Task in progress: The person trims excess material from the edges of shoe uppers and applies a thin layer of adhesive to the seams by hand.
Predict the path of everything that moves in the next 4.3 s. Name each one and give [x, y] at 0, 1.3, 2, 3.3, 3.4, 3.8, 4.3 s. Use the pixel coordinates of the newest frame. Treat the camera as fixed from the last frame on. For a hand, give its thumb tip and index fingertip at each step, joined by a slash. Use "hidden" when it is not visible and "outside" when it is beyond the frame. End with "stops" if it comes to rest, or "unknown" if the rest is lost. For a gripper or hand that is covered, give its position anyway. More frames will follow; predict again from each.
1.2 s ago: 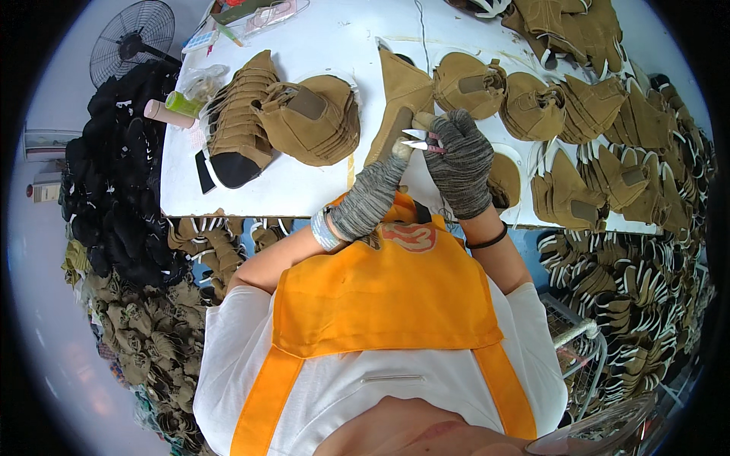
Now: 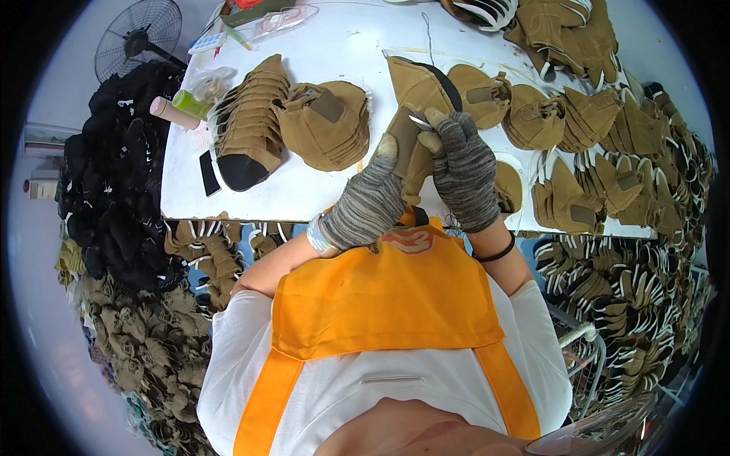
tan suede shoe upper: [415, 120] [433, 119] [413, 110] [400, 95] [397, 94] [384, 107] [432, 106]
pink-handled thread snips: [424, 124] hidden [442, 146] [424, 158] [422, 155] stops
left hand: [381, 143]/[418, 145] [419, 190]/[413, 150] [398, 164]/[392, 143] [379, 172]/[373, 154] [375, 170]/[369, 153] [359, 149]/[368, 147] [320, 131]/[341, 121]
right hand: [433, 144]/[432, 120] [472, 128]/[477, 111] [449, 150]/[439, 124] [421, 163]/[428, 153] [420, 157]/[429, 147] [468, 108]/[454, 90] [466, 88]/[457, 84]

